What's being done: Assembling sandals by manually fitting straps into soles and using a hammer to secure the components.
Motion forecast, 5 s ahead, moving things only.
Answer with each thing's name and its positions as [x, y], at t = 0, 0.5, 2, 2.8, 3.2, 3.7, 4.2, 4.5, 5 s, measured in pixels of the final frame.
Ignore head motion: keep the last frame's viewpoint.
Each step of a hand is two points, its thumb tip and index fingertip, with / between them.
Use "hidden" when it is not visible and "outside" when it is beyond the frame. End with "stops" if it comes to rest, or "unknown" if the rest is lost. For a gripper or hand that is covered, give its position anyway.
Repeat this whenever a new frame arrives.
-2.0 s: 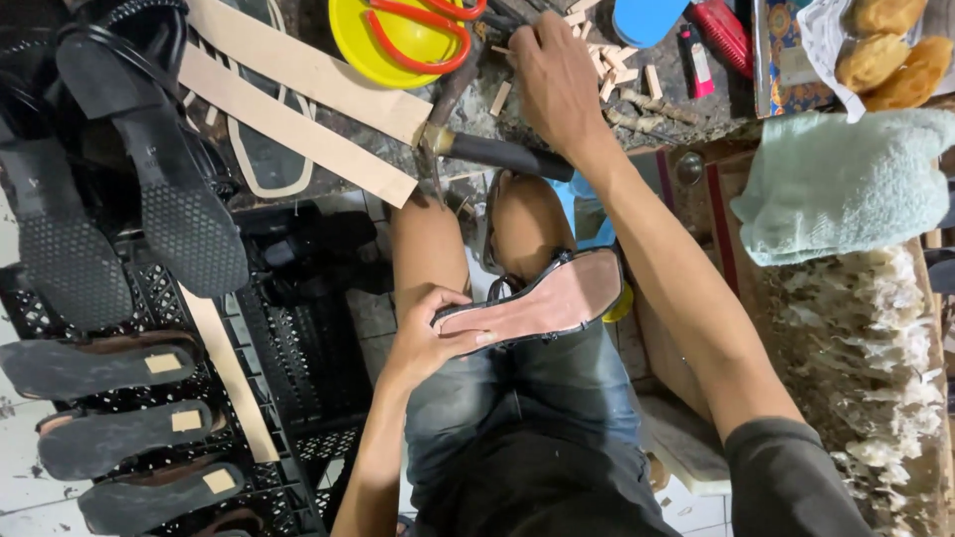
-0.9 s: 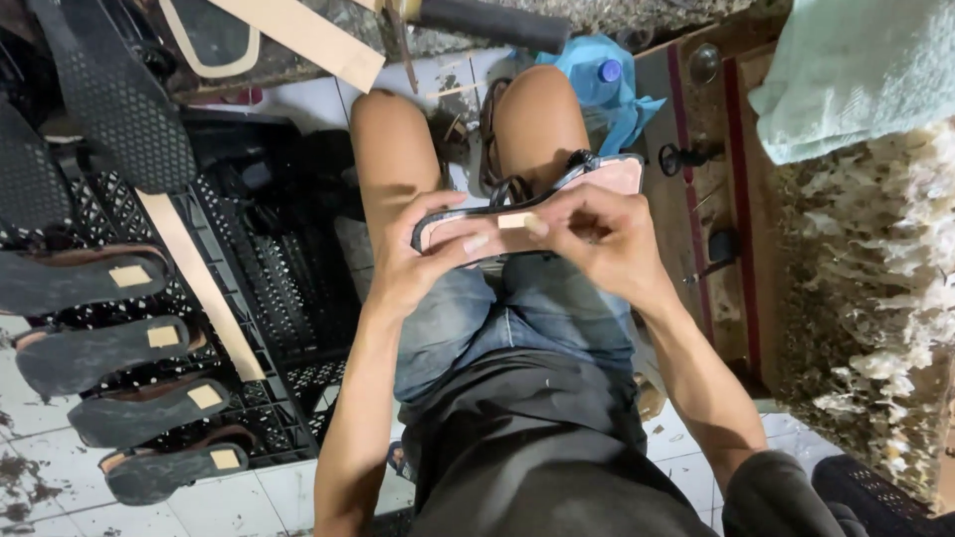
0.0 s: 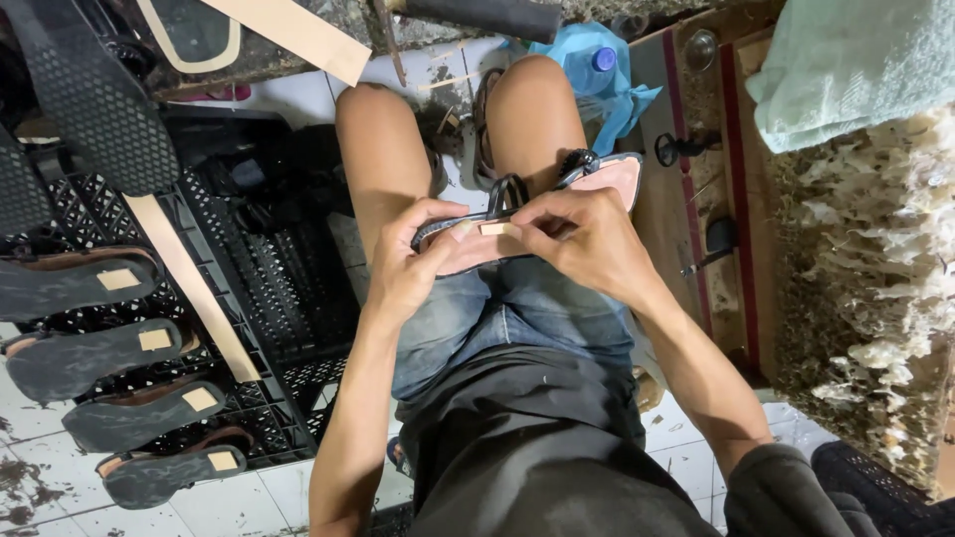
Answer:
black strappy sandal with pink underside: [525, 224] [525, 226] [486, 192] [513, 201] [515, 204] [518, 202] [561, 228] [631, 290] [791, 315]
small beige strip: [498, 228] [501, 226] [465, 187] [484, 202] [487, 212] [489, 211] [587, 231] [644, 294] [812, 310]
small beige strip: hidden hidden [489, 161] [492, 235] [487, 237] [504, 229] [553, 243] [613, 283] [790, 296]
left hand: [469, 225]/[466, 205] [479, 219]/[459, 209] [432, 197]/[416, 174] [462, 230]/[425, 185] [482, 248]/[434, 200] [479, 238]/[428, 201] [562, 250]/[544, 229] [616, 301]/[588, 286] [789, 277]/[786, 267]
right hand: [520, 227]/[512, 218] [545, 208]/[544, 190] [513, 169]/[502, 159] [506, 236]/[505, 229] [504, 235]/[507, 230] [510, 227]/[512, 176] [592, 247]/[597, 227] [644, 272]/[653, 262] [848, 276]/[849, 276]

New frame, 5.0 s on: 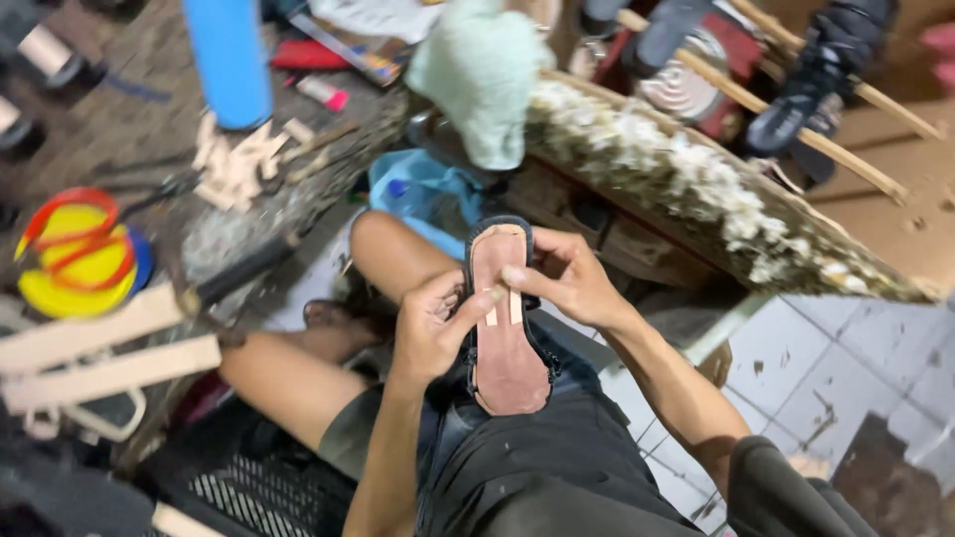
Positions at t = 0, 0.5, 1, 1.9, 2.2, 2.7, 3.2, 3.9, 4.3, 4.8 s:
black strappy sandal with pink underside: [504, 321] [671, 145] [675, 117] [466, 318] [422, 368] [354, 441] [342, 455] [348, 445] [348, 443] [351, 433]
small beige strip: [516, 306] [689, 115] [699, 77] hidden hidden hidden hidden hidden hidden hidden
small beige strip: [491, 310] [663, 114] [674, 70] hidden hidden hidden hidden hidden hidden hidden
black heeled outsole: [671, 27] [671, 27] outside [529, 354] [498, 386] [457, 415] [439, 428] [440, 429] [441, 430] [442, 437]
left hand: [484, 296]/[483, 289] [679, 62]/[658, 82] [700, 19]/[695, 16] [451, 287]/[438, 239] [380, 332]/[407, 293] [304, 409]/[332, 363] [306, 424]/[326, 381] [309, 422]/[331, 380] [313, 420]/[335, 380] [346, 441]/[305, 399]
right hand: [504, 273]/[510, 269] [724, 10]/outside [717, 13]/outside [519, 312]/[515, 255] [480, 360]/[471, 308] [424, 406]/[404, 356] [419, 414]/[394, 364] [413, 421]/[390, 367] [412, 422]/[390, 366] [430, 417]/[404, 366]

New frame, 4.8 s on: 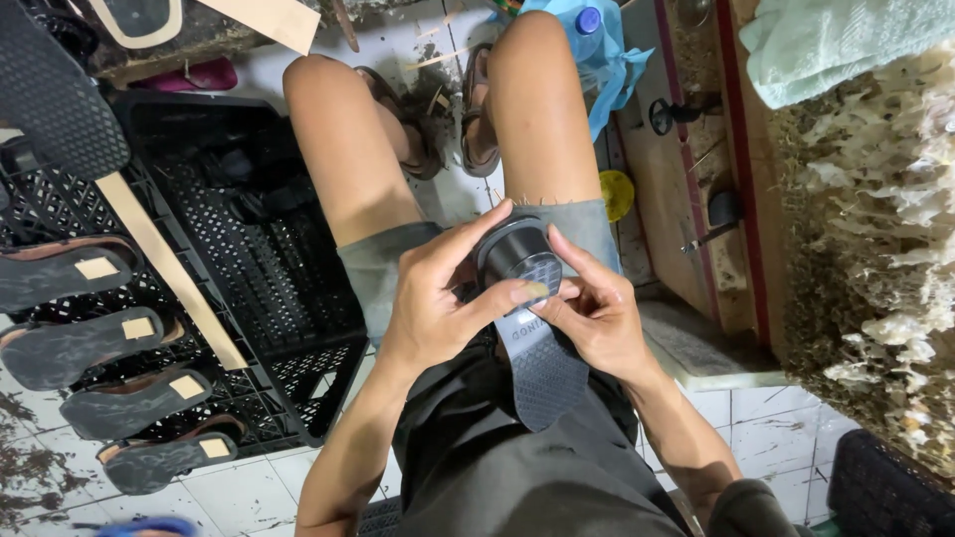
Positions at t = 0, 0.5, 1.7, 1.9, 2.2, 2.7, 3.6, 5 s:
black strappy sandal with pink underside: [483, 268] [460, 300] [497, 246] [493, 245] [497, 248] [500, 245] [499, 240] [488, 233]
black heeled outsole: [534, 328] [515, 345] [518, 301] [526, 285] [521, 292] [522, 291] [521, 283] [508, 275]
left hand: [530, 286]/[504, 202] [513, 297]/[501, 227] [487, 319]/[486, 276] [494, 322]/[489, 285] [493, 320]/[485, 289] [500, 314]/[490, 297] [501, 303]/[489, 303] [500, 275]/[477, 289]
right hand: [545, 304]/[559, 236] [515, 319]/[519, 258] [502, 313]/[510, 295] [509, 290]/[518, 282] [512, 295]/[516, 282] [504, 288]/[518, 280] [516, 278]/[524, 267] [517, 257]/[523, 244]

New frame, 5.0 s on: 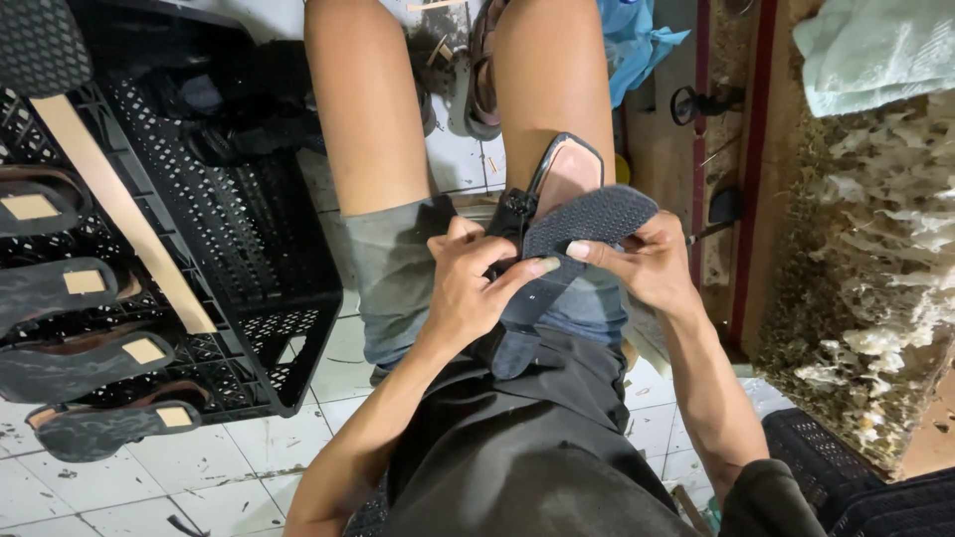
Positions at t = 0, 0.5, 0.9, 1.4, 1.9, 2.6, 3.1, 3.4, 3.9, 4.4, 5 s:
black strappy sandal with pink underside: [537, 216] [537, 224] [542, 239] [536, 267] [533, 277] [519, 301] [521, 302] [500, 310] [477, 316] [473, 213] [445, 203]
black heeled outsole: [555, 265] [551, 276] [557, 288] [546, 317] [540, 326] [529, 322] [527, 323] [501, 335] [477, 342] [474, 231] [447, 225]
left hand: [551, 265]/[518, 277] [550, 273]/[519, 281] [551, 283]/[518, 290] [526, 319]/[485, 251] [506, 333]/[491, 293] [509, 331]/[485, 310] [496, 312]/[486, 309] [459, 299]/[476, 286] [433, 271]/[438, 312] [354, 250]/[366, 203] [410, 224]/[414, 214]
right hand: [566, 245]/[574, 233] [587, 241]/[598, 222] [588, 254]/[598, 219] [569, 297]/[587, 273] [586, 294]/[609, 264] [585, 284]/[603, 262] [567, 279]/[584, 259] [524, 295]/[538, 271] [471, 298]/[473, 276] [418, 253]/[412, 204] [452, 221]/[461, 202]

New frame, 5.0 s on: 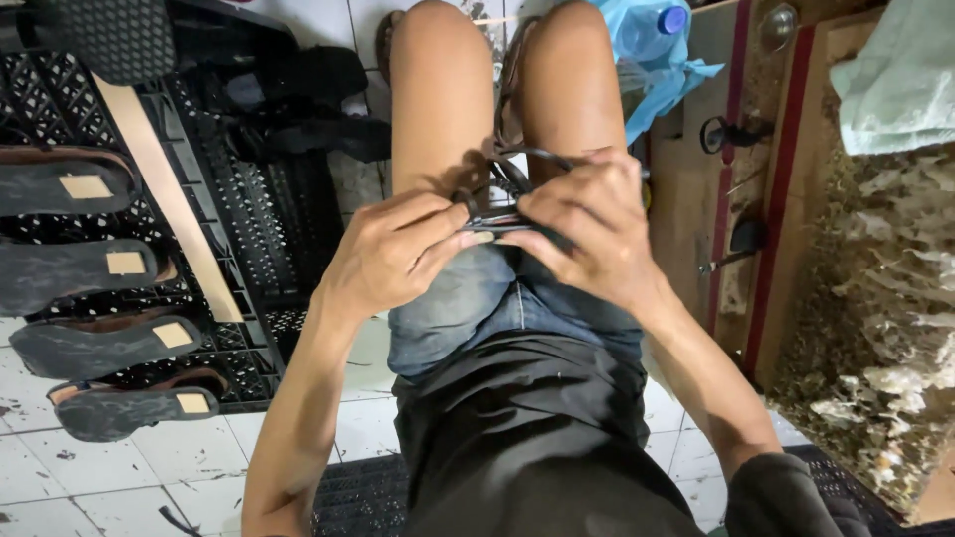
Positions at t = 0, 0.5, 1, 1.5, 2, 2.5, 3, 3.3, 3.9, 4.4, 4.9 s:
black strappy sandal with pink underside: [504, 209] [533, 205] [541, 200] [547, 202] [558, 204] [569, 203] [566, 209] [567, 217] [558, 229] [566, 223] [558, 217]
black heeled outsole: [504, 230] [528, 226] [534, 222] [540, 220] [555, 223] [560, 228] [554, 232] [562, 238] [549, 250] [553, 244] [546, 240]
left hand: [472, 226]/[474, 217] [538, 230]/[509, 194] [529, 225]/[508, 212] [535, 226]/[505, 202] [550, 216]/[556, 206] [564, 221]/[570, 212] [556, 221]/[587, 203] [558, 233]/[584, 219] [567, 249]/[575, 244] [580, 231]/[586, 233] [561, 235]/[574, 235]
right hand: [509, 226]/[519, 209] [547, 219]/[542, 220] [555, 217]/[547, 230] [560, 212]/[568, 212] [575, 208]/[569, 222] [589, 222]/[582, 232] [578, 215]/[582, 226] [596, 238]/[604, 202] [598, 221]/[599, 191] [617, 270]/[654, 207] [616, 259]/[631, 213]

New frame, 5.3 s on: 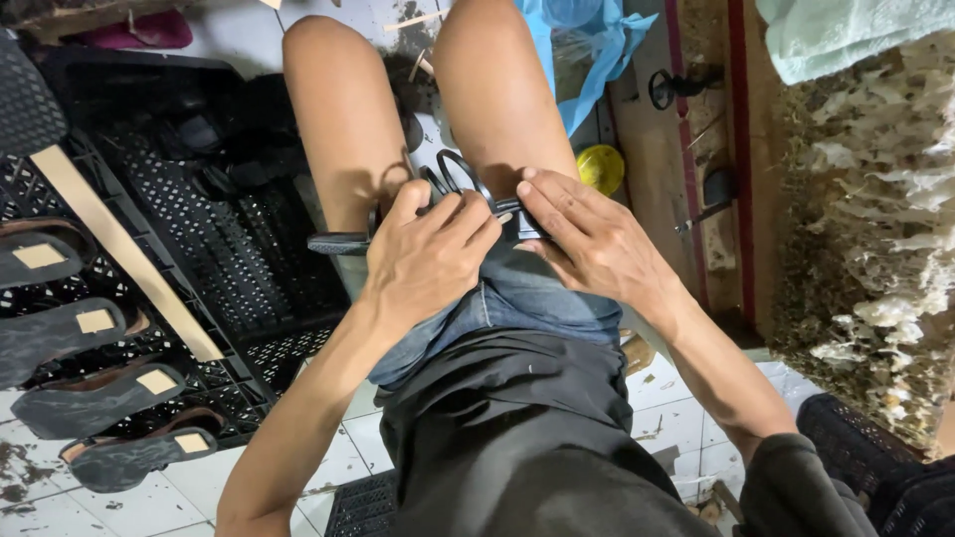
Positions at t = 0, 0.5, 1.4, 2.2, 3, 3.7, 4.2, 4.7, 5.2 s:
black strappy sandal with pink underside: [454, 204] [440, 207] [438, 213] [403, 233] [405, 234] [429, 233] [449, 227] [476, 191] [480, 187]
black heeled outsole: [445, 231] [432, 234] [431, 243] [407, 253] [407, 258] [433, 256] [469, 177] [516, 177] [521, 170]
left hand: [465, 224]/[484, 221] [455, 221]/[476, 218] [452, 222]/[468, 218] [396, 251]/[360, 228] [395, 263]/[397, 236] [427, 257]/[415, 257] [450, 295]/[389, 254] [526, 352]/[438, 290] [510, 328]/[458, 280]
right hand: [519, 236]/[511, 189] [497, 238]/[488, 191] [492, 245]/[486, 208] [424, 244]/[422, 221] [422, 247]/[426, 233] [432, 255]/[445, 243] [519, 198]/[532, 203] [552, 182]/[526, 176] [559, 185]/[540, 165]

